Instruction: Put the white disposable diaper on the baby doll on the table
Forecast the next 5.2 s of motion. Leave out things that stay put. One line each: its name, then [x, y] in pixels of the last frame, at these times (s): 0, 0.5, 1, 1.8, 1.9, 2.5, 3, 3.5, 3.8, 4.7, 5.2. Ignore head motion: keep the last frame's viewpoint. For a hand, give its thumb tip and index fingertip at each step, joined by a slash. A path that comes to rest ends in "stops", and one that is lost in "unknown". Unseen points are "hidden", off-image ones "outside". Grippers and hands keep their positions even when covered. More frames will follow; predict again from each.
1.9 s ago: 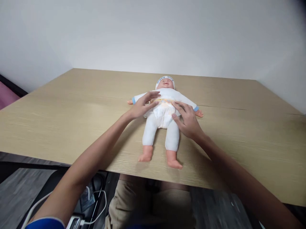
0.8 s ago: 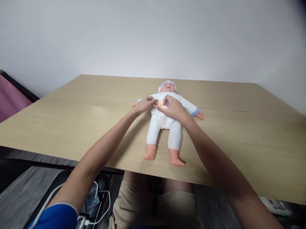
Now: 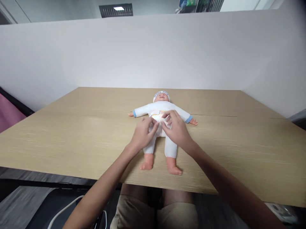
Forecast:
baby doll in white outfit: [161, 122] [161, 122] [161, 122] [161, 122] [161, 122] [161, 122] [161, 122] [161, 122] [162, 121] outside outside
white disposable diaper: [160, 124] [161, 126] [161, 124] [162, 126] [162, 126] [164, 127] [163, 127] [163, 126] [163, 125] outside outside
left hand: [158, 123]/[156, 127] [161, 138]/[153, 138] [157, 136]/[156, 136] [159, 136]/[155, 132] [160, 136]/[156, 135] [159, 132]/[158, 130] [158, 132]/[157, 130] [146, 124]/[144, 119] [148, 115]/[144, 109] outside outside
right hand: [163, 122]/[163, 120] [164, 137]/[167, 139] [163, 140]/[164, 138] [165, 136]/[167, 136] [165, 136]/[167, 137] [169, 134]/[171, 134] [168, 133]/[170, 133] [179, 128]/[180, 125] [177, 115]/[180, 111] outside/[187, 218] [190, 228]/[181, 216]

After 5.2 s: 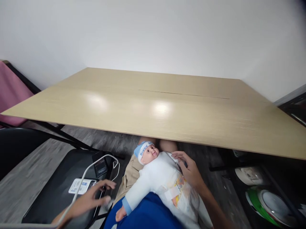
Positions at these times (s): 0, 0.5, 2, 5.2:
white disposable diaper: [182, 196] [179, 198] [186, 197] [174, 154]
right hand: [178, 160]/[172, 155] [169, 161]/[165, 163] [186, 170]/[181, 162] [183, 156]/[188, 147]

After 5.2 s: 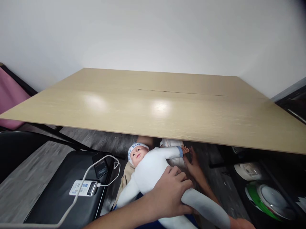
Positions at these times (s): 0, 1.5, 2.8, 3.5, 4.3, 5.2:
baby doll in white outfit: [160, 178] [158, 185] [173, 134] [170, 117] [168, 102] [167, 88]
white disposable diaper: [173, 153] [175, 167] stops
left hand: [203, 215]/[191, 191] [135, 194]/[126, 177] [149, 124]/[144, 116] [148, 110]/[143, 106] [149, 99]/[145, 93] [147, 90]/[146, 83]
right hand: [183, 154]/[187, 146] [163, 158]/[155, 152] [196, 128]/[199, 123] [191, 115]/[191, 110] [188, 103]/[189, 97] [184, 92]/[186, 86]

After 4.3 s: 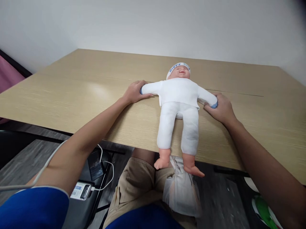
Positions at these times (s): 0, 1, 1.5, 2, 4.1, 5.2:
baby doll in white outfit: [179, 102] [179, 80] [179, 79] [179, 79] [184, 84] [184, 84]
white disposable diaper: [182, 190] [182, 190] [182, 190] [182, 190] [179, 190] [180, 209]
left hand: [153, 97]/[149, 86] [152, 82]/[152, 72] [151, 82]/[151, 71] [150, 82]/[148, 72] [182, 185]/[176, 180] [180, 208]/[173, 188]
right hand: [206, 105]/[208, 96] [201, 88]/[206, 79] unknown

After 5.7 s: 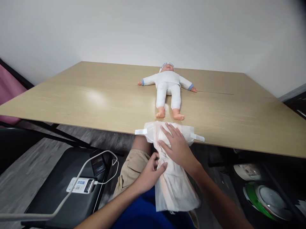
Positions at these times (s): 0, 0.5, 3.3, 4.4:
white disposable diaper: [172, 165] [170, 137] [165, 101] [165, 102]
left hand: [169, 163]/[164, 161] [151, 116]/[153, 114] [163, 102]/[169, 96] [160, 117]/[161, 105]
right hand: [160, 141]/[160, 127] [159, 135]/[159, 122] [180, 99]/[175, 96] [170, 115]/[171, 102]

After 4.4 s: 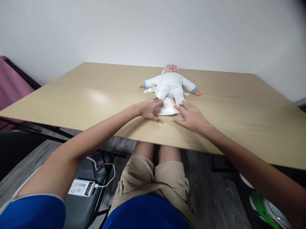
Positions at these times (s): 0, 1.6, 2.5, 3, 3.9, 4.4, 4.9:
white disposable diaper: [168, 107] [166, 94] [166, 98] [166, 98] [165, 95] [165, 93] [162, 94]
left hand: [162, 123]/[163, 110] [165, 80]/[162, 85] [180, 95]/[179, 88] [180, 96]/[179, 88] [178, 96]/[179, 83] [153, 88]/[153, 86] unknown
right hand: [173, 120]/[174, 107] [175, 85]/[174, 91] [186, 94]/[190, 103] [184, 97]/[187, 100] [173, 84]/[175, 90] [174, 87]/[171, 82] [158, 87]/[164, 86]

